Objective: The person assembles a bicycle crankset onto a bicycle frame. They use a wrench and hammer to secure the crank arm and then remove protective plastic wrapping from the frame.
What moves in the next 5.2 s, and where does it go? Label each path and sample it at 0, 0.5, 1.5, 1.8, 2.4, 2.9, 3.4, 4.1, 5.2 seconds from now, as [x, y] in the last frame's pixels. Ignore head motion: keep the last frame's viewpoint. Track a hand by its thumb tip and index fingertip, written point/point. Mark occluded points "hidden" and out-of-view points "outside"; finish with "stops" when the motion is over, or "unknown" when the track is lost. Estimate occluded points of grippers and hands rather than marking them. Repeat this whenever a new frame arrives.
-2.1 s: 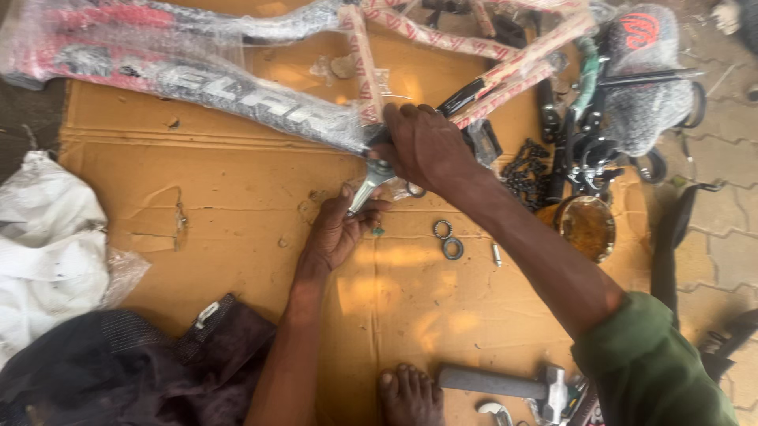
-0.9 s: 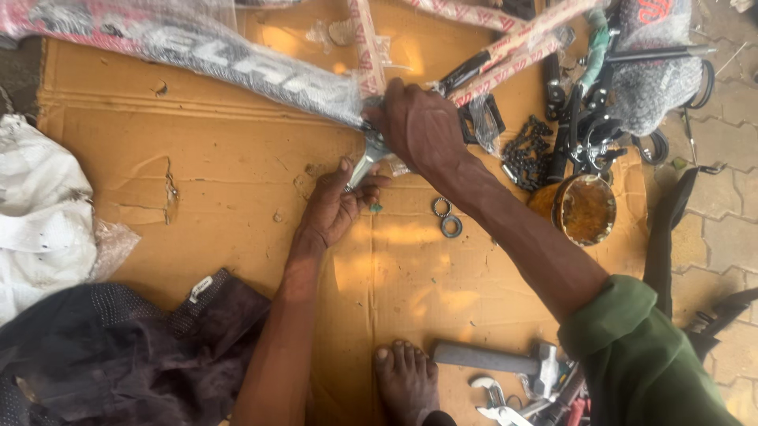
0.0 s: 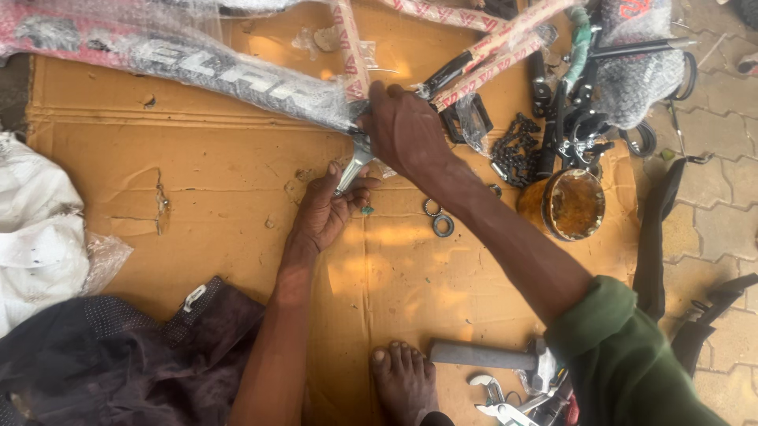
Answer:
silver tongue-and-groove pliers: [507, 412] [507, 412] [507, 412] outside [438, 232] [410, 179] [357, 174] [414, 185] [404, 175]
left hand: [330, 165]/[363, 170] [330, 167]/[358, 171] [306, 158]/[333, 165] [334, 160]/[349, 167] [306, 159]/[305, 160] [319, 134]/[303, 80] [308, 131]/[303, 83] [398, 164]/[403, 171] [309, 69]/[291, 67]
right hand: [364, 115]/[379, 96] [369, 136]/[369, 79] [550, 422]/[549, 407] outside/[515, 422] [422, 262]/[411, 242] [414, 203]/[390, 202] [338, 192]/[318, 211] [410, 223]/[389, 210] [413, 207]/[390, 201]

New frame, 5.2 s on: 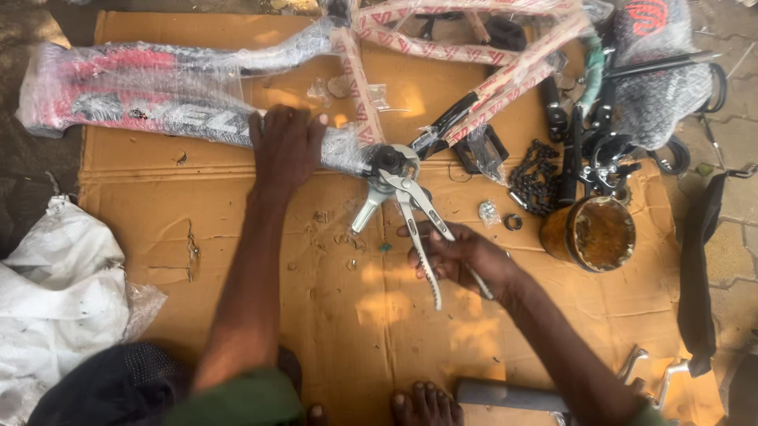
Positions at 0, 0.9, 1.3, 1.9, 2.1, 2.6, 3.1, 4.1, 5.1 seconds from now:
silver tongue-and-groove pliers: [418, 214] [370, 217] [384, 219] [374, 218] [419, 212] [419, 205] [418, 212] [403, 216] [416, 214]
left hand: [325, 115]/[308, 114] [344, 187]/[320, 129] stops
right hand: [431, 241]/[408, 235] [350, 236]/[330, 242] [371, 215]/[346, 235] [371, 218]/[341, 243] [411, 216]/[400, 249] [420, 214]/[409, 241] [414, 221]/[403, 241] [396, 210]/[386, 239] [412, 211]/[398, 241]

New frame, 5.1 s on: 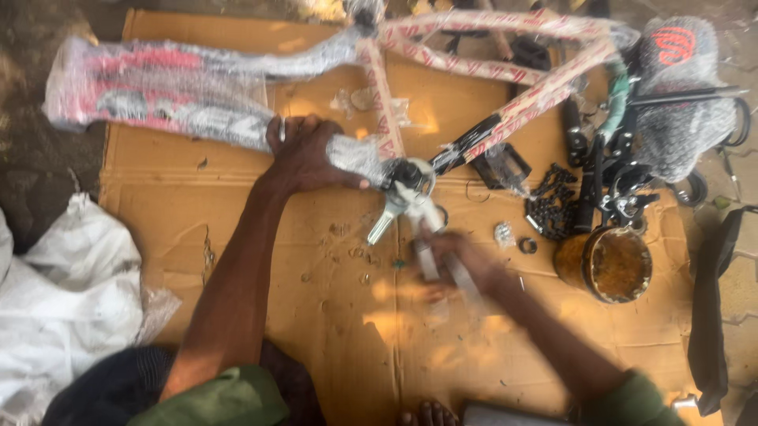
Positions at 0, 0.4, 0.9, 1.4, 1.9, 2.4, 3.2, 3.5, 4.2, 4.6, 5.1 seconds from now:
silver tongue-and-groove pliers: [430, 230] [432, 230] [428, 228] [415, 229] [378, 224] [382, 223] [414, 227] [389, 223] [382, 222] [401, 226] [421, 224]
right hand: [426, 226]/[410, 255] [431, 226]/[419, 257] [430, 232]/[417, 254] [419, 225]/[401, 246] [352, 223]/[345, 235] [351, 222]/[355, 229] [412, 230]/[406, 241] [358, 228]/[360, 234] [364, 227]/[356, 235] [389, 227]/[388, 235] [389, 227]/[405, 245]

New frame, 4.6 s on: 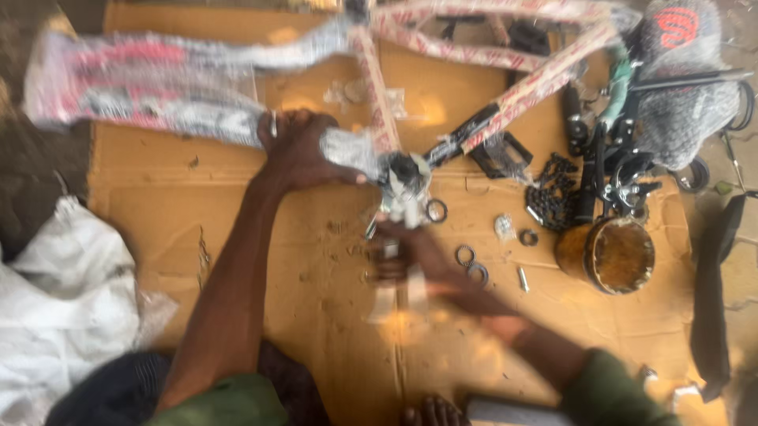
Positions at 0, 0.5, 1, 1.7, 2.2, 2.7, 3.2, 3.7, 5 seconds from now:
silver tongue-and-groove pliers: [399, 221] [419, 219] [430, 218] [391, 217] [392, 217] [401, 219] stops
right hand: [387, 222]/[386, 230] [386, 223]/[404, 241] [408, 216]/[414, 241] [357, 214]/[366, 227] [355, 207]/[369, 228] [370, 215]/[382, 229] [363, 212]/[377, 228] [371, 217]/[391, 237] [383, 215]/[379, 225]

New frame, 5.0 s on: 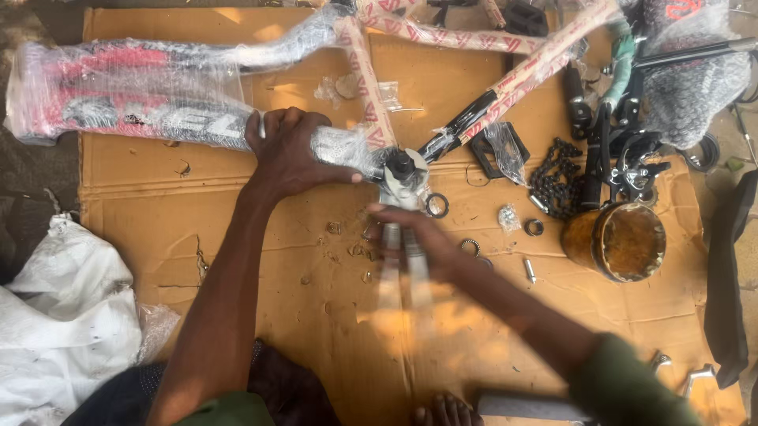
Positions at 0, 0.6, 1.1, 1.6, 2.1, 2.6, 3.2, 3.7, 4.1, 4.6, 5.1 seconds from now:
silver tongue-and-groove pliers: [402, 218] [426, 214] [425, 213] [423, 214] [416, 216] [411, 215] [427, 212] [427, 211] [400, 215] [432, 216] [437, 211]
right hand: [383, 212]/[379, 222] [404, 213]/[411, 232] [397, 218]/[402, 228] [395, 212]/[404, 225] [397, 210]/[394, 218] [388, 209]/[389, 221] [395, 214]/[416, 235] [402, 213]/[407, 223] [379, 201]/[378, 224] [451, 249]/[413, 241] [450, 241]/[421, 243]

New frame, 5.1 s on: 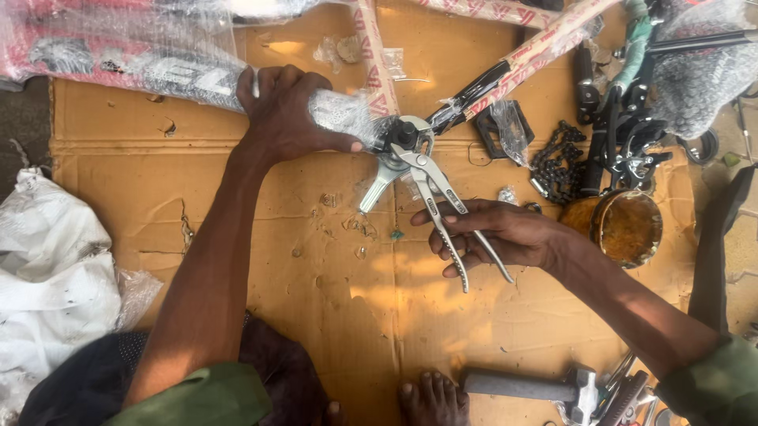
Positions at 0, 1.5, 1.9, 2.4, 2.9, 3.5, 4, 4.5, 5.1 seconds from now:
silver tongue-and-groove pliers: [436, 189] [401, 202] [410, 201] [374, 196] [365, 192] [368, 193] [404, 199] [372, 197] [347, 296]
plastic-wrapped bicycle frame: [327, 109] [329, 114] [327, 114] [324, 112] [324, 113] [325, 112] [327, 112] [316, 105] [304, 97]
left hand: [356, 161]/[326, 90] [361, 164]/[327, 96] [357, 164]/[327, 95] [358, 161]/[327, 95] [354, 160]/[324, 97] [357, 160]/[324, 94] [360, 167]/[325, 95] [346, 155]/[317, 87] [324, 129]/[297, 89]
right hand: [447, 221]/[417, 221] [355, 234]/[362, 247] [397, 240]/[378, 232] [343, 213]/[337, 223] [317, 204]/[326, 227] [319, 207]/[327, 224] [370, 239]/[397, 256] [351, 229]/[335, 239] [544, 341]/[539, 323]

